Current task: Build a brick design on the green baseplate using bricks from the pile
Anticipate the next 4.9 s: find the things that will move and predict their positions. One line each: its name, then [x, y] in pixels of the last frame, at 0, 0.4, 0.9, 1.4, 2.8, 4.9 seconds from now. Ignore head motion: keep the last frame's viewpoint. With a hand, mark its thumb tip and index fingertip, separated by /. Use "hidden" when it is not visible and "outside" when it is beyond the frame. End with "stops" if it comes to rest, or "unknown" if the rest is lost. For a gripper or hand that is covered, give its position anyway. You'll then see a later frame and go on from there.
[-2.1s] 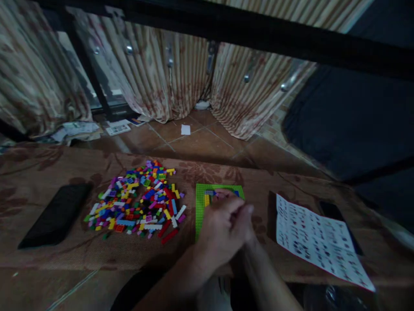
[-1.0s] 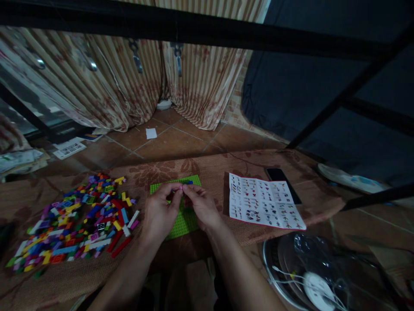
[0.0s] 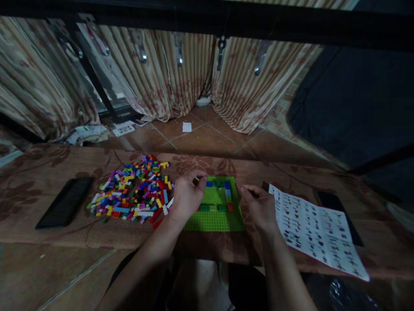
small pink brick: [242, 189] [228, 190] [221, 187] [209, 183] hidden [172, 200]
left hand: [204, 177]/[208, 176] [201, 176]/[205, 176] [203, 187]/[208, 185] [209, 186]/[212, 186] [221, 185]/[219, 181] [222, 196]/[231, 196]
right hand: [240, 187]/[239, 188] [228, 190]/[226, 188] [221, 188]/[219, 187] [211, 188]/[205, 185] [216, 189]/[212, 188] [171, 200]/[171, 202]

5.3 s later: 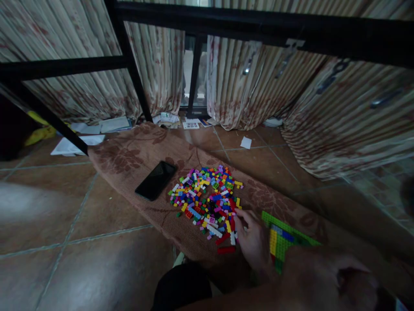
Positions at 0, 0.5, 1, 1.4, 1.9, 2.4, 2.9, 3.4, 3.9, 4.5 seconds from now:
dark blue brick: hidden [215, 194] [331, 245] [317, 237] [297, 232] [293, 233] [299, 236] stops
left hand: [370, 285]/[384, 285] [361, 265]/[374, 281] outside outside outside outside outside [291, 235]/[296, 225] [296, 238]/[295, 233] [296, 239]/[293, 237]
right hand: [237, 215]/[231, 210] [216, 196]/[212, 191] [333, 253]/[328, 242] [324, 242]/[313, 229] [304, 238]/[294, 225] [302, 239]/[291, 225] [314, 244]/[304, 226] [321, 249]/[316, 232] [309, 248]/[303, 233] [307, 245]/[300, 234]

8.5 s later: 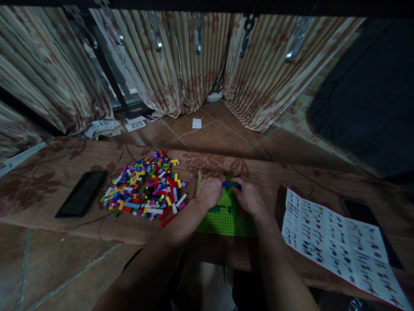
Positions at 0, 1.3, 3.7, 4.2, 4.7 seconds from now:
long light blue brick: [175, 194] hidden [168, 189] [165, 189] [174, 182]
long red brick: [168, 220] [168, 220] [168, 220] [168, 220] [179, 198]
right hand: [233, 187]/[228, 182] [252, 178]/[248, 175] [162, 192]/[165, 192] [158, 193]/[163, 192] unknown

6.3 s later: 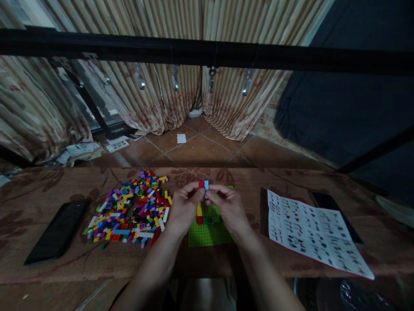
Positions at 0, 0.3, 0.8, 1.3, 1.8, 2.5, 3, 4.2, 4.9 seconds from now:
long light blue brick: [206, 187] [208, 188] [208, 189] [207, 195] [209, 205] [217, 197] [221, 190] [215, 198] [212, 194]
long red brick: [201, 185] [204, 185] [204, 186] [205, 191] [209, 194] [209, 191] [210, 193] [210, 197] [211, 189]
left hand: [207, 189]/[209, 185] [209, 189]/[210, 185] [210, 191]/[209, 188] [211, 196]/[206, 194] [210, 199]/[213, 198] [219, 197]/[217, 195] [221, 200]/[221, 198] [215, 205]/[216, 210] [205, 192]/[206, 188]
right hand: [206, 191]/[206, 188] [208, 194]/[208, 190] [207, 195]/[207, 191] [204, 199]/[207, 197] [206, 195]/[208, 194] [217, 187]/[217, 187] [220, 192]/[221, 189] [213, 197]/[216, 193] [214, 195]/[218, 193]

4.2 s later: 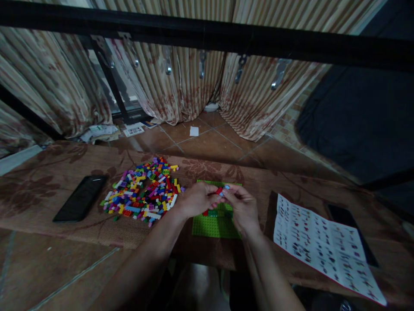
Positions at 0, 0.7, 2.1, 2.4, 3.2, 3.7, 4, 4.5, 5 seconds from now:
long light blue brick: [224, 191] [222, 187] hidden [233, 186] [231, 189] [230, 194] [232, 194] [235, 190] [235, 188]
long red brick: [218, 191] [220, 183] [227, 184] [227, 183] [229, 182] [232, 181] [238, 184] [240, 184] [240, 189]
left hand: [224, 198]/[224, 203] [215, 183]/[217, 181] [235, 188]/[231, 183] [234, 188]/[231, 181] [233, 184]/[230, 175] [233, 184]/[229, 181] [236, 187]/[235, 186] [238, 195]/[237, 189] [241, 194]/[236, 183]
right hand: [223, 190]/[226, 187] [225, 188]/[228, 187] [235, 188]/[232, 188] [235, 188]/[232, 191] [235, 187]/[232, 188] [231, 189]/[232, 187] [238, 185]/[236, 184] stops

